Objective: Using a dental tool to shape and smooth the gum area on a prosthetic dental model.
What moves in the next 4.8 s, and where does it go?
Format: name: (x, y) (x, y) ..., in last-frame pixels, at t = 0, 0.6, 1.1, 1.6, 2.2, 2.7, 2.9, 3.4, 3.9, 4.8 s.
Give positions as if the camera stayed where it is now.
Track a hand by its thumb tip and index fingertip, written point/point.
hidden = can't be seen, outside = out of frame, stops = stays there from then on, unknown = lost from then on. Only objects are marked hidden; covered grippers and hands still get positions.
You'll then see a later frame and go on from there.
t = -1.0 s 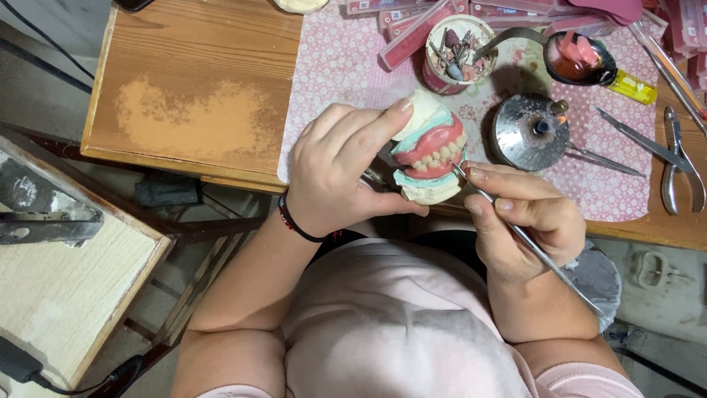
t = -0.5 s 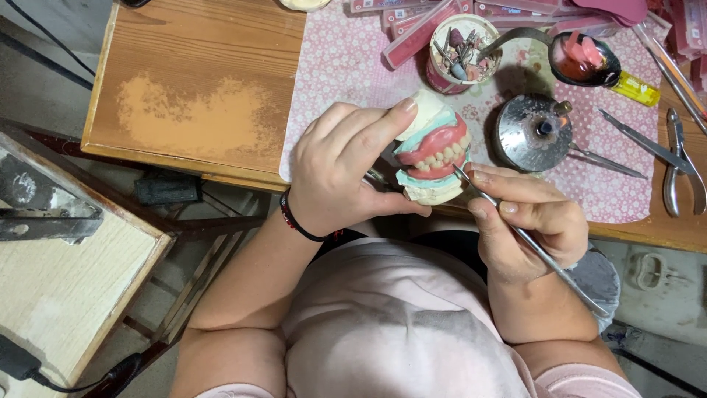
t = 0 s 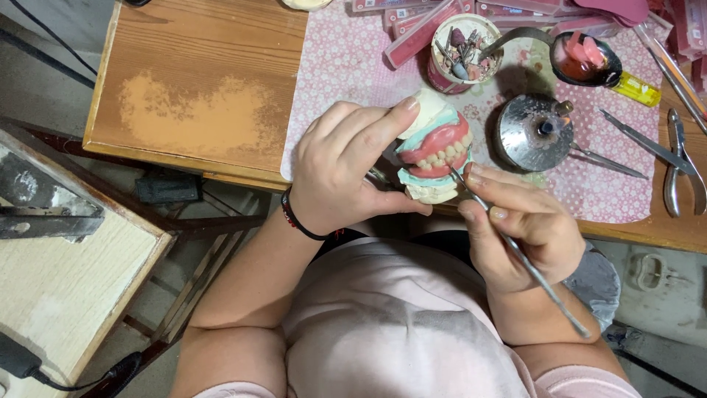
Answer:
metal dental wax carver: (518, 252) (508, 258) (508, 255) (514, 252) (515, 251) (521, 246) (535, 250) (517, 253) (699, 171) outside
right hand: (469, 204)/(505, 221) (457, 203)/(494, 228) (460, 205)/(495, 228) (471, 213)/(502, 228) (472, 211)/(504, 227) (468, 207)/(505, 221) (479, 212)/(516, 222) (459, 204)/(495, 220) (640, 134)/(695, 151) (683, 30)/outside

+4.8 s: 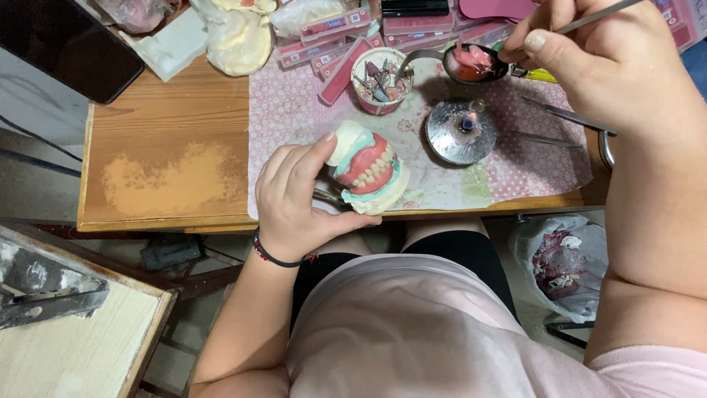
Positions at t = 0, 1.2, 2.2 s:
denture model on plaster casts: (368, 168) (347, 168) (345, 175)
metal dental wax carver: (572, 25) (475, 192) (478, 191)
left hand: (383, 221)/(330, 140) (340, 210)/(322, 127) (367, 227)/(315, 158)
right hand: (526, 36)/(556, 48) (442, 185)/(448, 171) (409, 176)/(435, 175)

